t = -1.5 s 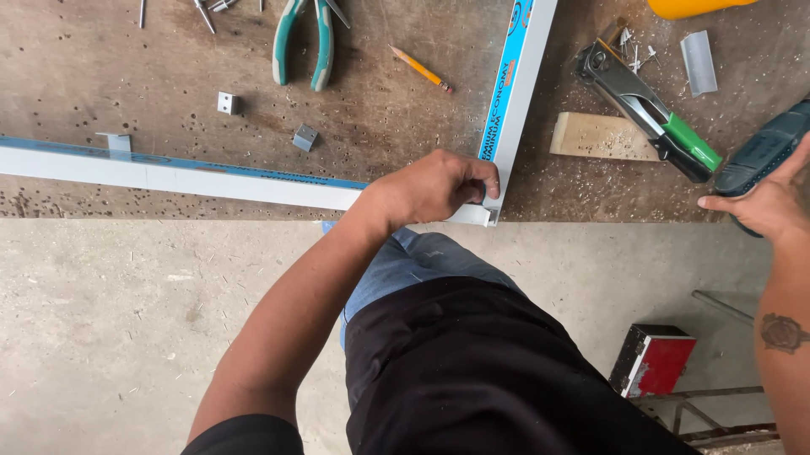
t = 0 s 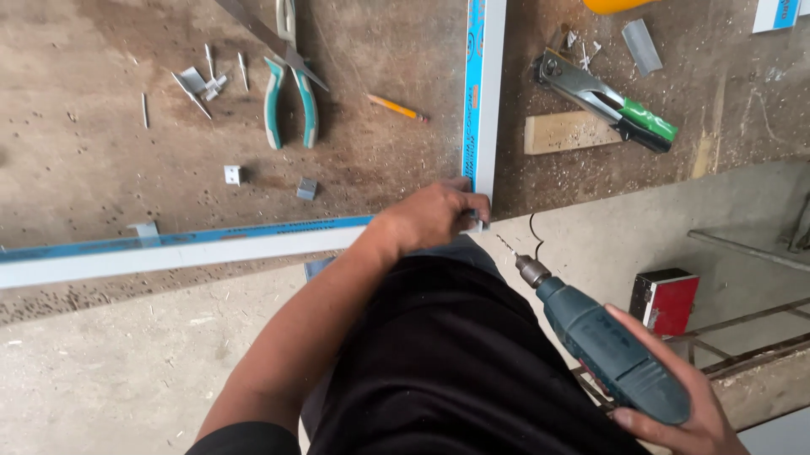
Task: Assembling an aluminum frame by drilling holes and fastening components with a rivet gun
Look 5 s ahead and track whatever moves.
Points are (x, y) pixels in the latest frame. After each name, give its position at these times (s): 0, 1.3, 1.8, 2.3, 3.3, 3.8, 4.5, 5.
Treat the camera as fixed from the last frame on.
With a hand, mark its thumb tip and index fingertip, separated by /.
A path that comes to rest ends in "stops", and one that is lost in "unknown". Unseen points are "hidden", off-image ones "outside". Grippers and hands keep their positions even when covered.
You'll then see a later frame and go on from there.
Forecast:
dark teal electric drill: (605, 348) (578, 315) (564, 312) (558, 302) (590, 264) (582, 298) (746, 261) (709, 286)
white aluminum frame with blue film: (342, 234) (351, 228) (353, 226) (354, 226) (355, 227) (358, 228) (367, 236) (374, 234)
left hand: (474, 222)/(484, 224) (483, 217)/(485, 222) (477, 217)/(483, 220) (474, 216)/(483, 221) (470, 221)/(482, 222) (468, 225)/(481, 224) (490, 237)/(494, 225) (486, 234)/(486, 228)
right hand: (616, 406)/(611, 304) (581, 369)/(575, 262) (588, 375)/(555, 260) (557, 365)/(553, 254) (629, 310)/(575, 226) (633, 361)/(567, 257) (758, 326)/(774, 229) (728, 336)/(720, 251)

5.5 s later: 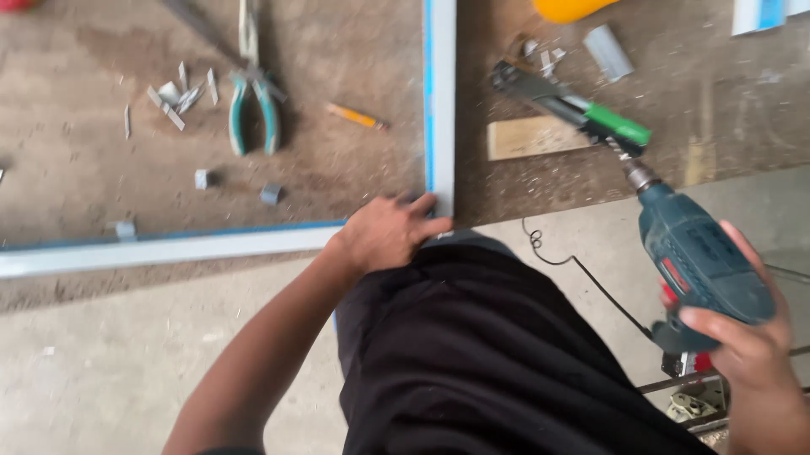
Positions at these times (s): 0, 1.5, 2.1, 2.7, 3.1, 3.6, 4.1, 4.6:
dark teal electric drill: (699, 259) (655, 129) stops
white aluminum frame with blue film: (314, 236) (271, 234) (269, 233) (268, 233) (258, 234) (252, 217) (272, 222) (274, 217)
small aluminum angle bracket: hidden hidden hidden hidden outside outside (424, 186) (447, 197)
left hand: (430, 244)/(446, 226) (340, 211)/(339, 193) (343, 212)/(340, 194) (345, 215)/(342, 191) (353, 204)/(341, 179) (344, 185)/(342, 160) (362, 191)/(352, 166) (352, 185)/(353, 168)
right hand: (685, 307)/(723, 223) (427, 226)/(434, 216) (425, 224)/(429, 213) (422, 234)/(433, 214) (406, 170)/(416, 130) outside (441, 201)/(437, 174) (453, 212)/(449, 187)

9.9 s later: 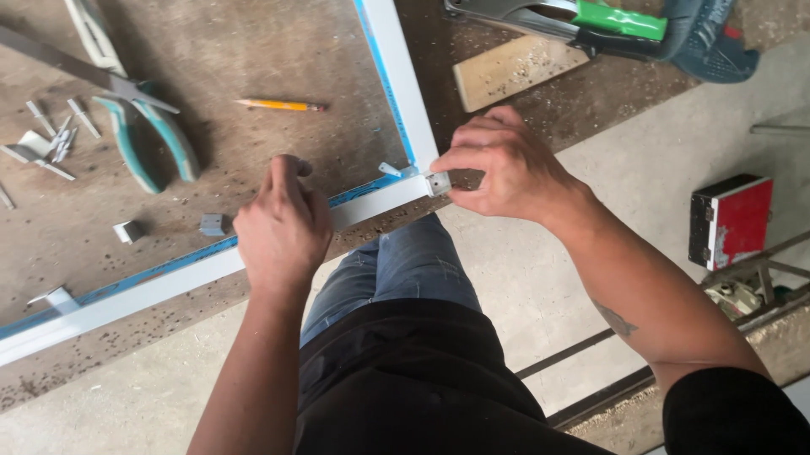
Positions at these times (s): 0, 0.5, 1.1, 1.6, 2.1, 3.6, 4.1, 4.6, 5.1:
rivet gun with green handle: (557, 21) (557, 21) (557, 21) (557, 21) (536, 11) outside outside outside outside
white aluminum frame with blue film: (223, 260) (218, 262) (217, 262) (218, 261) (215, 262) (6, 412) stops
left hand: (301, 194)/(302, 177) (306, 193)/(294, 183) (303, 195)/(289, 182) (306, 197)/(294, 184) (305, 185)/(294, 185) outside outside outside outside
right hand: (452, 188)/(439, 174) (448, 189)/(433, 169) (447, 185)/(431, 167) (439, 195)/(423, 175) (574, 47)/(585, 14) (475, 36)/outside outside (43, 122)/(49, 114) unknown

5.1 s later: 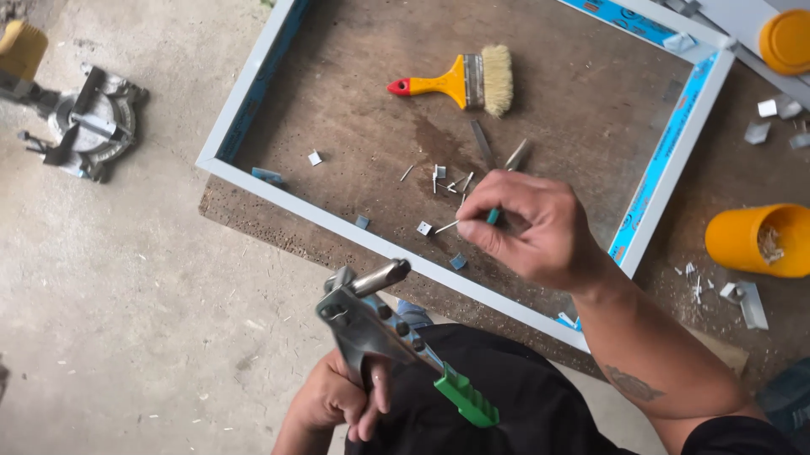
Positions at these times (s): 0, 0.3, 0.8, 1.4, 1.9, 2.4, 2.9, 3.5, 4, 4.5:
rivet gun with green handle: (392, 344) (409, 346) (410, 340) (497, 328) (768, 441) (703, 437) (647, 432) (637, 430) (633, 434) (628, 413)
silver blind rivet: (447, 226) (482, 288) (510, 278) (530, 272) (616, 319) (677, 352) (595, 358) hidden hidden hidden
left hand: (354, 420)/(386, 405) (367, 414)/(394, 409) (366, 406)/(393, 402) (439, 376)/(466, 376) (611, 396)/(633, 394) (574, 357)/(589, 335) (573, 342)/(586, 339) (570, 343)/(585, 340) (566, 343)/(582, 338) (565, 342)/(583, 333)
right hand: (459, 226)/(464, 225) (503, 289)/(501, 284) (474, 296)/(469, 283) (550, 380)/(546, 315) outside/(719, 409) outside/(677, 409) outside/(624, 433) outside/(619, 436) outside/(608, 431) (603, 412)/(624, 421)

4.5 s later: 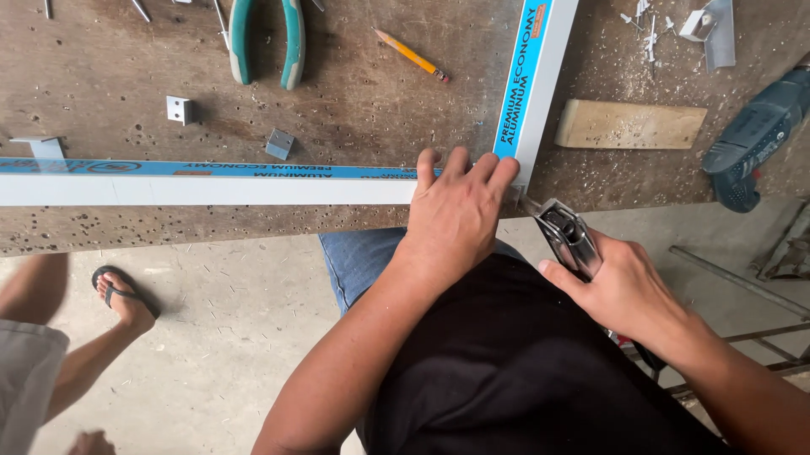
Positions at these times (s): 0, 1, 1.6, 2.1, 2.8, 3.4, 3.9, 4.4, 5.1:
rivet gun with green handle: (576, 250) (575, 241) (580, 251) (573, 240) (574, 232) (574, 247) (570, 244) (571, 231) (586, 258)
right hand: (547, 267)/(573, 265) (551, 270)/(582, 272) (558, 282)/(581, 271) (548, 260)/(576, 262) (549, 264)/(583, 271) (566, 277)/(592, 277) (546, 262)/(570, 256) (544, 251)/(575, 259) (588, 287)/(598, 276)

